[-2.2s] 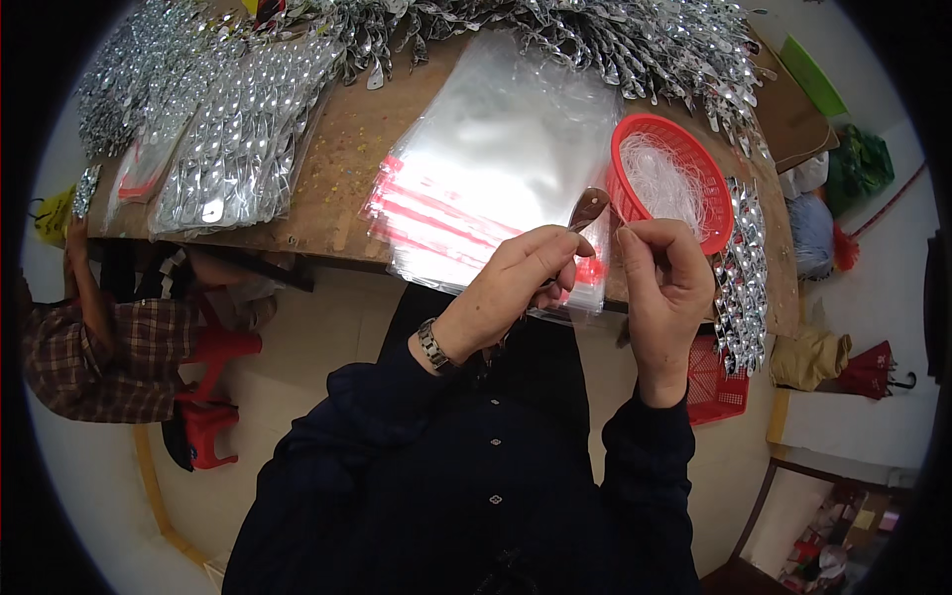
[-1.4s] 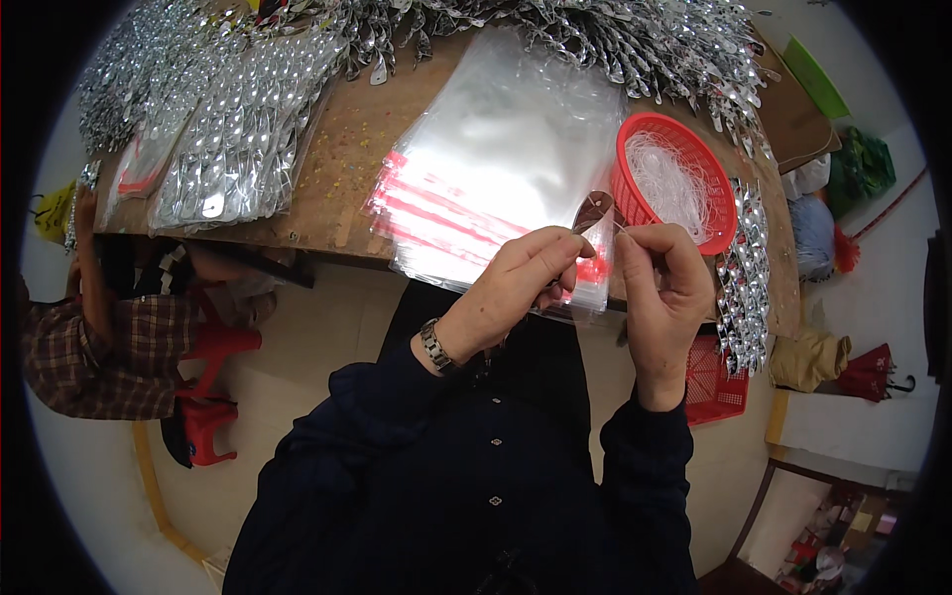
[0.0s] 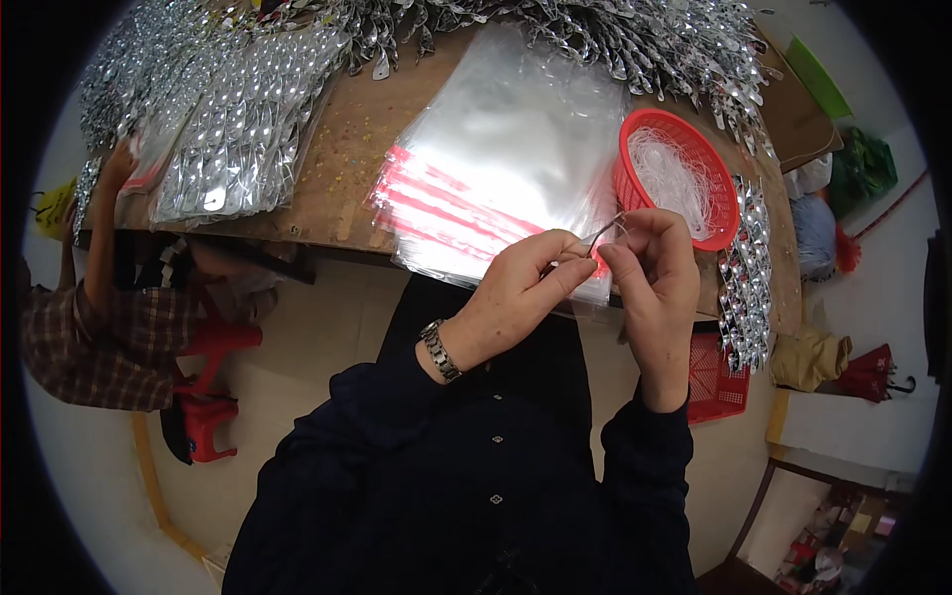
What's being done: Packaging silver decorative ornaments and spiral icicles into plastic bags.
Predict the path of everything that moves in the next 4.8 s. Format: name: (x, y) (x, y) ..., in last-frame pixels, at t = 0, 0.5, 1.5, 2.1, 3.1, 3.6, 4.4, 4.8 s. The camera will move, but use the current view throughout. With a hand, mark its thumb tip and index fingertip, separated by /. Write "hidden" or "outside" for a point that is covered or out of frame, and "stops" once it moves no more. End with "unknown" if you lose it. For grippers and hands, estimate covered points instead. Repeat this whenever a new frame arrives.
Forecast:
silver spiral icicle ornament: (592, 242) (600, 264) (577, 310) (525, 319) (502, 326) (521, 314) (520, 313) (524, 320)
thin clear string: (620, 228) (623, 275) (626, 271) (564, 322) (574, 332) (584, 303) (587, 258) (596, 267)
left hand: (589, 265)/(578, 278) (593, 288)/(591, 291) (581, 293)/(586, 294) (520, 269)/(525, 275) (487, 218)/(497, 227) (520, 209)/(525, 220) (561, 237)/(571, 222) (568, 261)/(579, 252)
right hand: (612, 246)/(626, 220) (634, 249)/(631, 242) (604, 306)/(601, 305) (598, 344)/(596, 320) (650, 366)/(657, 350) (662, 309)/(659, 301) (586, 268)/(586, 242) (591, 268)/(587, 261)

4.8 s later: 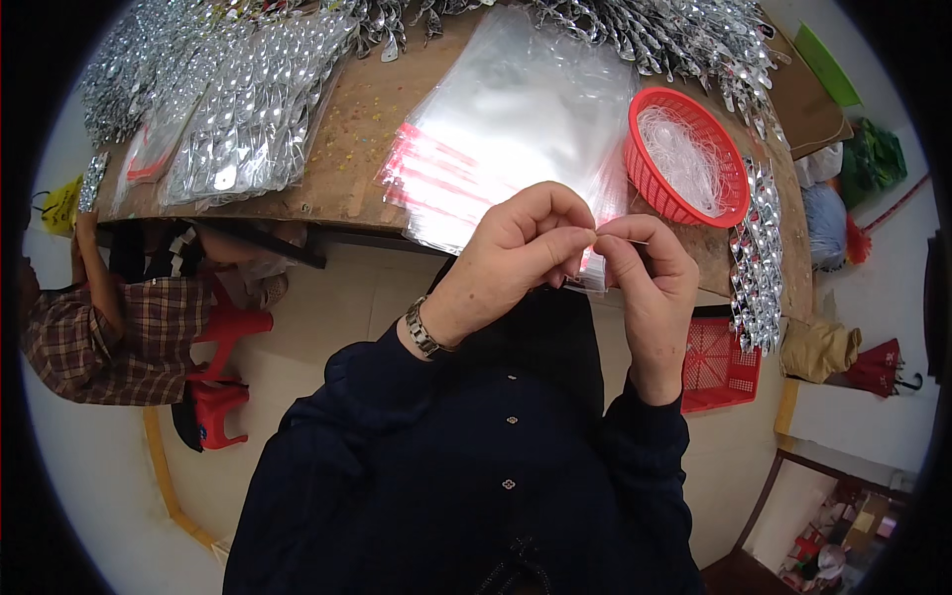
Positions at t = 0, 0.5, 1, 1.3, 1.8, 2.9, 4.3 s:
thin clear string: (610, 238) (598, 236) (599, 235) (601, 241) (599, 248) (589, 250) (618, 222)
left hand: (582, 231)/(593, 223) (579, 230)/(586, 230) (580, 237)/(589, 237) (582, 239)/(590, 241) (581, 246)/(589, 245) (578, 244)/(585, 246) (594, 225)/(600, 228)
right hand: (605, 240)/(600, 233) (592, 249)/(590, 213) (584, 254)/(584, 207) (584, 256)/(585, 209) (581, 261)/(581, 216) (596, 251)/(590, 232) (664, 226)/(659, 231)

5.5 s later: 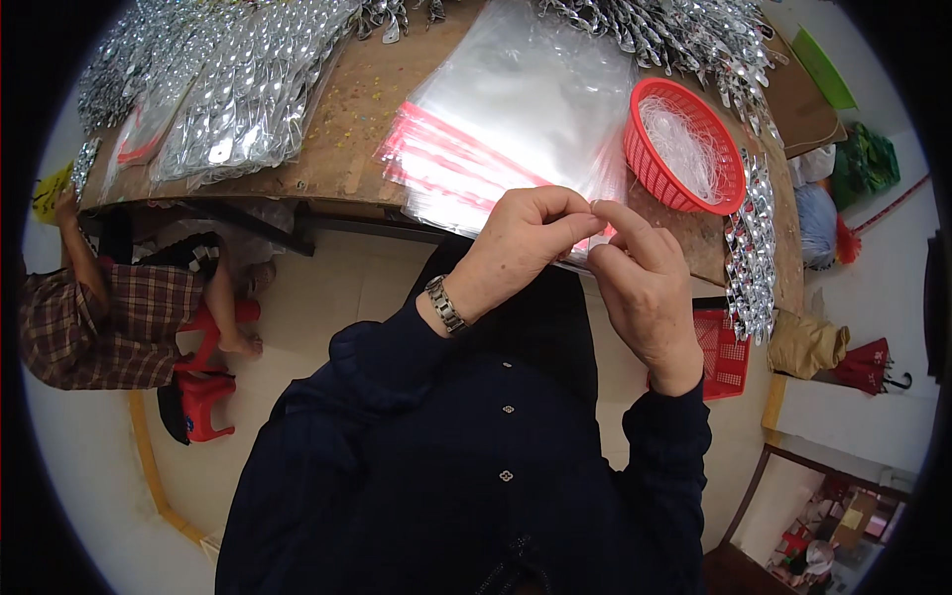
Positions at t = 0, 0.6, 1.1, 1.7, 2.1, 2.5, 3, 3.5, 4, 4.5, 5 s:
left hand: (595, 222)/(598, 228) (590, 223)/(599, 234) (598, 241)/(601, 255) (594, 232)/(597, 242) (595, 238)/(600, 246) (596, 238)/(598, 248) (588, 230)/(592, 238) (586, 232)/(592, 241) stops
right hand: (603, 263)/(606, 259) (623, 243)/(619, 241) (618, 234)/(615, 230) (629, 240)/(625, 229) (613, 238)/(609, 233) (613, 237)/(610, 238) (617, 241)/(619, 236) (608, 242)/(611, 235) (606, 238)/(610, 235) (601, 240)/(603, 235) (607, 238)/(599, 235)

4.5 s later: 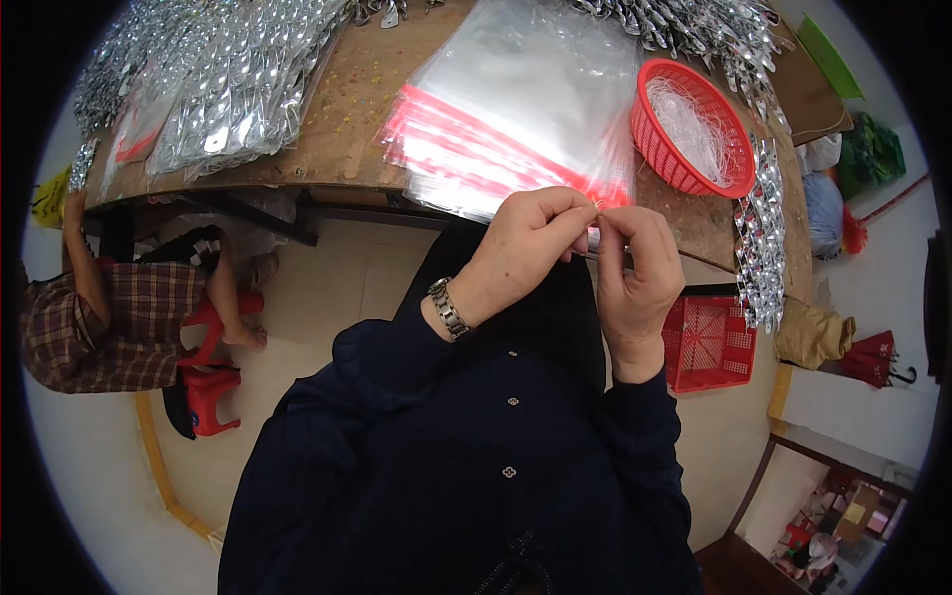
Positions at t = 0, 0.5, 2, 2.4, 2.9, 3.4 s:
thin clear string: (599, 211) (601, 214) (606, 220) (650, 222) (654, 237) (646, 215)
left hand: (589, 209)/(592, 228) (589, 213)/(597, 229) (593, 215)/(594, 226) (593, 242)/(596, 253) (586, 262)/(587, 273) (611, 236)/(619, 249)
right hand: (610, 222)/(612, 217) (615, 220)/(607, 217) (626, 223)/(626, 220) (699, 206)/(700, 208) (728, 215)/(724, 218) (682, 206)/(686, 213)

